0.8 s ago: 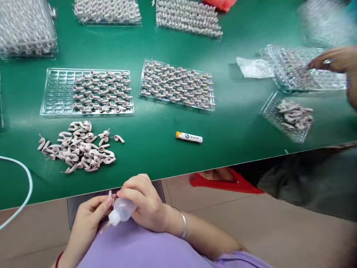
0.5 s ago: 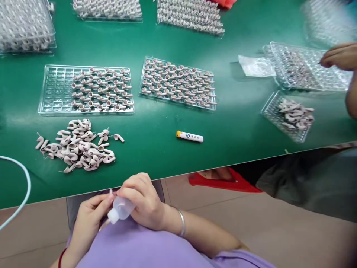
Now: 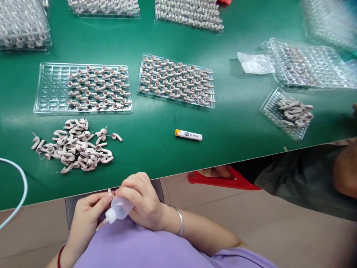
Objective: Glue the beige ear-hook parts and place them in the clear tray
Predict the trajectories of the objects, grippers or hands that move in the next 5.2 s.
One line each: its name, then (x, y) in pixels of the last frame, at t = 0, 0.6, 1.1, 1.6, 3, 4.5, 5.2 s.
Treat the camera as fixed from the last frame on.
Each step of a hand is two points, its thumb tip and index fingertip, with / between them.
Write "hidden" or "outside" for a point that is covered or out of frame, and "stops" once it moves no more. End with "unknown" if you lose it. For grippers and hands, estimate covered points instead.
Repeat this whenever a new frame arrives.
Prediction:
translucent glue squeeze bottle: (119, 208) (146, 157) (118, 137) (127, 131) (133, 189) (140, 189) (143, 184)
beige ear-hook part: (110, 194) (111, 201) (41, 75) (61, 59) (69, 67) stops
left hand: (115, 199)/(116, 197) (113, 208)/(115, 207) (42, 68)/(39, 69) (62, 62)/(62, 61) (120, 202)/(120, 203) (120, 205)/(123, 207) (124, 204)/(126, 206)
right hand: (123, 195)/(117, 195) (135, 162)/(140, 154) (119, 141)/(117, 134) (120, 138)/(124, 130) (120, 209)/(121, 186) (125, 217)/(128, 184) (131, 219)/(130, 181)

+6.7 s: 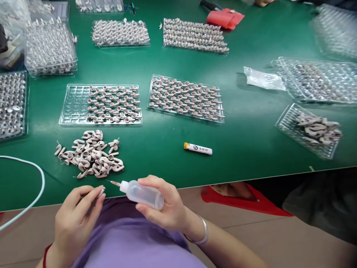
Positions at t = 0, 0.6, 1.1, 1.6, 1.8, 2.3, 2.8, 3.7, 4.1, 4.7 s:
translucent glue squeeze bottle: (143, 194) (140, 202) (137, 194) (144, 199) (143, 199) (148, 202) (152, 203) (151, 204) (144, 195) (138, 195)
beige ear-hook part: (102, 191) (104, 188) (122, 205) (125, 209) (125, 209) (126, 209) (128, 212) (128, 213) (122, 205) (104, 184)
left hand: (99, 198)/(103, 187) (99, 193)/(104, 185) (115, 207)/(121, 201) (118, 212)/(125, 207) (119, 212)/(126, 207) (121, 213)/(128, 214) (124, 214)/(134, 214) (123, 216)/(131, 216) (115, 208)/(122, 203) (101, 189)/(103, 181)
right hand: (137, 207)/(140, 185) (136, 211)/(134, 192) (126, 213)/(135, 186) (128, 215)/(138, 191) (128, 215)/(138, 191) (129, 219)/(141, 193) (133, 223)/(144, 194) (131, 227)/(142, 195) (129, 218)/(137, 186) (132, 204)/(132, 186)

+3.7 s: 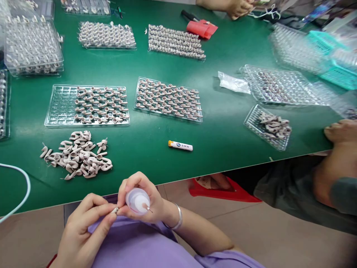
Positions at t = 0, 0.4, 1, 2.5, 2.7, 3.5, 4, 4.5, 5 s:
translucent glue squeeze bottle: (138, 201) (132, 192) (124, 192) (138, 170) stops
beige ear-hook part: (115, 211) (110, 204) (92, 184) (101, 204) (107, 205) (111, 199) (111, 198) (111, 198) (106, 202)
left hand: (111, 214)/(118, 213) (103, 207)/(110, 201) (90, 190)/(92, 182) (103, 210)/(107, 203) (108, 206)/(112, 206) (113, 202)/(115, 203) (113, 202)/(114, 203) (113, 201)/(116, 201) (103, 205)/(107, 200)
right hand: (118, 223)/(129, 193) (117, 215)/(124, 184) (121, 202)/(119, 185) (132, 178)/(136, 159) (139, 190)/(152, 179) (116, 200)/(113, 198) (116, 200)/(113, 199) (118, 198)/(116, 201) (138, 192)/(138, 195)

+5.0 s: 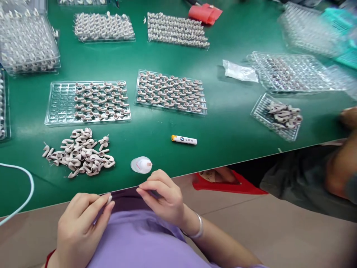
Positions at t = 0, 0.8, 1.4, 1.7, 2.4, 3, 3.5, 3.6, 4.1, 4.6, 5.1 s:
beige ear-hook part: (109, 199) (60, 81) (71, 77) (68, 75) (66, 82) (68, 85) (69, 88) stops
beige ear-hook part: hidden hidden hidden hidden hidden hidden hidden (92, 135) (106, 137) (109, 135) (99, 168)
left hand: (106, 202)/(110, 197) (62, 81)/(58, 76) (70, 78)/(72, 77) (68, 80)/(68, 78) (69, 82)/(65, 83) (69, 97)/(68, 99) (86, 133)/(92, 133) (90, 135)/(95, 135) (100, 138)/(105, 139) (115, 133)/(121, 133) (98, 173)/(100, 166)
right hand: (142, 188)/(141, 191) (137, 170)/(138, 156) (137, 169)/(137, 157) (137, 169)/(137, 157) (137, 169)/(136, 156) (137, 169)/(137, 157) (135, 169)/(134, 157) (134, 169)/(134, 157) (133, 169)/(132, 156) (139, 166)/(137, 151) (130, 177)/(124, 155)

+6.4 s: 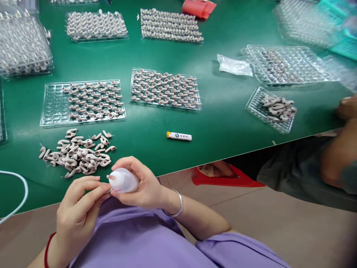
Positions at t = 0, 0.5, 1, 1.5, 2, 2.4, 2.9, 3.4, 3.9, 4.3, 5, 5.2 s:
translucent glue squeeze bottle: (124, 181) (124, 180) (126, 183) (126, 181) (127, 190) (126, 190) (126, 190) (122, 185) (125, 191) (126, 191) (123, 186) (122, 186)
beige ear-hook part: (109, 191) (110, 191) (92, 186) (95, 188) (94, 186) (95, 186) (94, 186) (106, 199) (109, 204) (109, 206) (109, 210) (108, 211)
left hand: (98, 194)/(109, 189) (100, 195)/(111, 189) (91, 193)/(94, 184) (94, 195)/(98, 187) (94, 193)/(96, 184) (94, 192)/(97, 185) (94, 191)/(97, 184) (102, 205)/(107, 199) (105, 207)/(112, 204) (105, 209)/(112, 205) stops
right hand: (113, 196)/(114, 171) (111, 198)/(114, 171) (125, 196)/(125, 177) (122, 199)/(123, 171) (126, 200)/(122, 182) (126, 200)/(121, 183) (126, 200)/(121, 183) (112, 203)/(116, 180) (115, 210)/(121, 186) (114, 210)/(121, 186) (114, 210)/(115, 189) (115, 209)/(114, 189)

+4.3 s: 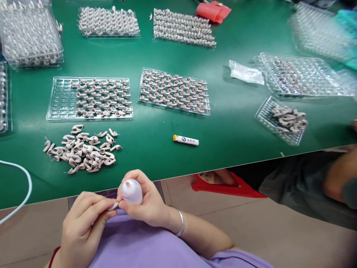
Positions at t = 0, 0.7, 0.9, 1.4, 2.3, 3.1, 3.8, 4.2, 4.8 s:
translucent glue squeeze bottle: (132, 191) (128, 185) (128, 185) (147, 178) (172, 176) (203, 186) (174, 168) (161, 149) (149, 139)
beige ear-hook part: (114, 205) (115, 210) (114, 211) (112, 201) (98, 178) (67, 88) (71, 84) stops
beige ear-hook part: hidden hidden hidden (114, 147) (114, 147) (114, 147) (114, 147) (114, 147) (125, 133)
left hand: (108, 207)/(115, 204) (108, 209)/(117, 207) (107, 210)/(117, 207) (106, 202)/(112, 197) (100, 181)/(100, 174) (70, 89)/(71, 94) (115, 133)/(109, 134) (118, 132)/(115, 136) (121, 134)/(120, 137)
right hand: (118, 209)/(125, 185) (119, 210)/(119, 188) (119, 209)/(117, 188) (136, 188)/(135, 178) (154, 176)/(161, 165) (182, 180)/(188, 173) (160, 170)/(168, 161) (147, 156)/(151, 146) (139, 146)/(145, 133)

